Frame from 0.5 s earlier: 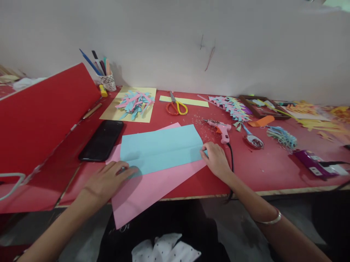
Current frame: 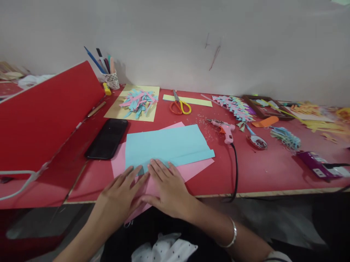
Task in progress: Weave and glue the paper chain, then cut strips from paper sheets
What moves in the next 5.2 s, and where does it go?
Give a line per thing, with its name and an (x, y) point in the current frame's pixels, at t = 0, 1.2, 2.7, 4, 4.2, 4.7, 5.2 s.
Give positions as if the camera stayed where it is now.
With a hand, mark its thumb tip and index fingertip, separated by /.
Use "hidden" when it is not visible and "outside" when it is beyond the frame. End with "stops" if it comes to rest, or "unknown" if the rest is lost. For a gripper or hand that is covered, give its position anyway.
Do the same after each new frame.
light blue paper sheet: (167, 146) (167, 148) (166, 138) (175, 166) (175, 170) stops
pink paper sheet: (151, 182) (151, 182) (151, 182) (134, 169) (127, 156) stops
left hand: (143, 191)/(148, 174) (138, 176)/(139, 166) (139, 166)/(146, 170) (136, 143)/(142, 140) (167, 136)/(169, 133) (168, 134)/(169, 128) (168, 129)/(165, 122)
right hand: (144, 194)/(147, 166) (193, 159)/(187, 162) (185, 152)/(181, 158) (194, 143)/(190, 139) (189, 141)/(186, 137) (166, 117)/(168, 121) (168, 118)/(171, 125)

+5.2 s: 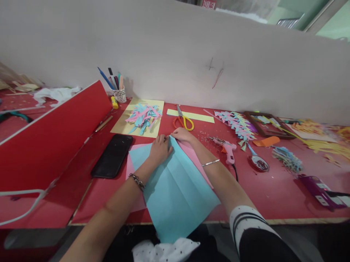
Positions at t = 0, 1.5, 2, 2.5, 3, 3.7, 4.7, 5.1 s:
light blue paper strip: hidden (181, 148) (182, 149) (185, 149) (182, 151) (183, 152) (187, 155) (192, 157)
left hand: (171, 146)/(169, 138) (174, 153)/(175, 143) (174, 153)/(177, 144) (174, 153)/(177, 144) (174, 154)/(176, 144) (179, 166)/(180, 153) (183, 173)/(185, 161) (185, 180)/(188, 165)
right hand: (171, 134)/(174, 141) (177, 140)/(178, 143) (178, 146)/(181, 151) (179, 149)/(183, 152) (183, 149)/(184, 156) (183, 151)/(183, 156) (187, 158)/(190, 165) (189, 161)/(194, 165)

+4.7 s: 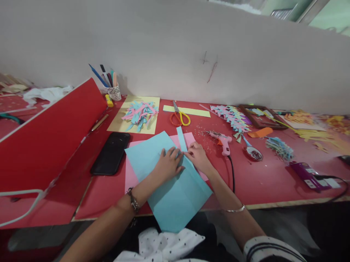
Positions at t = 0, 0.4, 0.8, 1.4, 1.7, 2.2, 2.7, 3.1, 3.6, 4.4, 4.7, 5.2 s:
light blue paper sheet: (168, 180) (169, 182) (169, 183) (165, 182) (164, 179) (163, 178) (162, 178) (151, 178) (150, 178) (145, 178) stops
light blue paper strip: (185, 149) (190, 151) (188, 151) (193, 152) (191, 150) (191, 152) (196, 151) (186, 153) (185, 153) (207, 144) (185, 116) (181, 95)
left hand: (182, 166)/(184, 155) (184, 173)/(186, 159) (185, 175)/(189, 162) (181, 173)/(186, 162) (180, 173)/(185, 164) (188, 180)/(190, 163) (187, 179)/(189, 165) (178, 177)/(179, 163) (177, 177)/(178, 164) (171, 181)/(174, 168) stops
right hand: (185, 152)/(188, 159) (187, 155)/(192, 159) (191, 158)/(195, 164) (191, 165)/(195, 168) (191, 161)/(193, 167) (192, 162)/(192, 168) (193, 166)/(195, 168) (190, 167)/(193, 175) (189, 168)/(194, 174) (205, 144)/(204, 149) (182, 104)/(180, 107) (185, 107)/(183, 106)

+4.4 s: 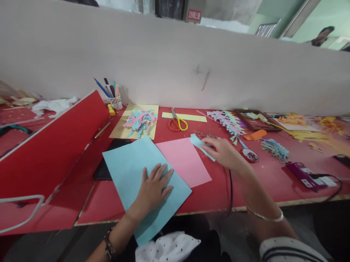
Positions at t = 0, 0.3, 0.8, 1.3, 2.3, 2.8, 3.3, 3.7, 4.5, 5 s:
light blue paper sheet: (145, 182) (146, 183) (146, 182) (148, 180) (176, 164) stops
light blue paper strip: (201, 146) (182, 121) (177, 102) (173, 118) (175, 123) stops
left hand: (170, 184)/(173, 171) (170, 184)/(173, 171) (169, 186)/(173, 171) (180, 218)/(186, 188) (143, 191)/(151, 186) (159, 188)/(161, 190) (158, 191)/(156, 195) (158, 187)/(150, 194) (156, 187)/(150, 192) (144, 192)/(154, 189)
right hand: (200, 146)/(200, 151) (178, 111)/(177, 114) (181, 113)/(179, 112) (180, 130)/(179, 126) (173, 181)/(171, 185) (168, 192)/(168, 192) (166, 190)/(170, 191) (166, 186)/(171, 189) stops

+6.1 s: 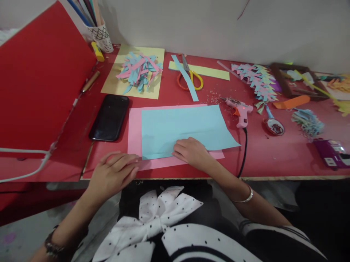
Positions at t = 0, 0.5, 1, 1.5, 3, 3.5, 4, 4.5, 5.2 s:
light blue paper sheet: (186, 130) (186, 128) (173, 134) stops
left hand: (139, 166)/(143, 163) (168, 154)/(166, 155) (173, 155)/(169, 159) (172, 154)/(165, 159) (192, 154)/(187, 155) (187, 152)/(179, 157) (172, 153)/(165, 157) (170, 153)/(165, 157) (174, 157)/(163, 158)
right hand: (171, 152)/(177, 154) (184, 154)/(184, 154) (176, 157)/(178, 159) (197, 154)/(197, 158) (214, 147)/(216, 154) (213, 146)/(217, 153) (213, 146)/(217, 153) (182, 154)/(185, 155) (200, 147)/(204, 154)

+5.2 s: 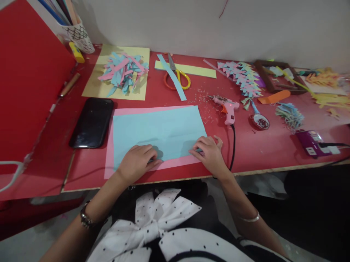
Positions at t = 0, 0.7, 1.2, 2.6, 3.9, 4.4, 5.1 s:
light blue paper sheet: (160, 135) (160, 135) (161, 134) (158, 136) (158, 140) (164, 130) (166, 112)
left hand: (163, 159)/(152, 161) (148, 159)/(146, 160) (127, 163)/(135, 161) (136, 159)/(147, 156) (145, 132)/(141, 138) (144, 126)/(147, 129) (112, 112)/(107, 95)
right hand: (189, 147)/(194, 153) (204, 145)/(208, 151) (181, 152)/(179, 150) (206, 145)/(204, 147) (192, 125)/(188, 130) (180, 128)/(183, 134) (193, 121)/(193, 129)

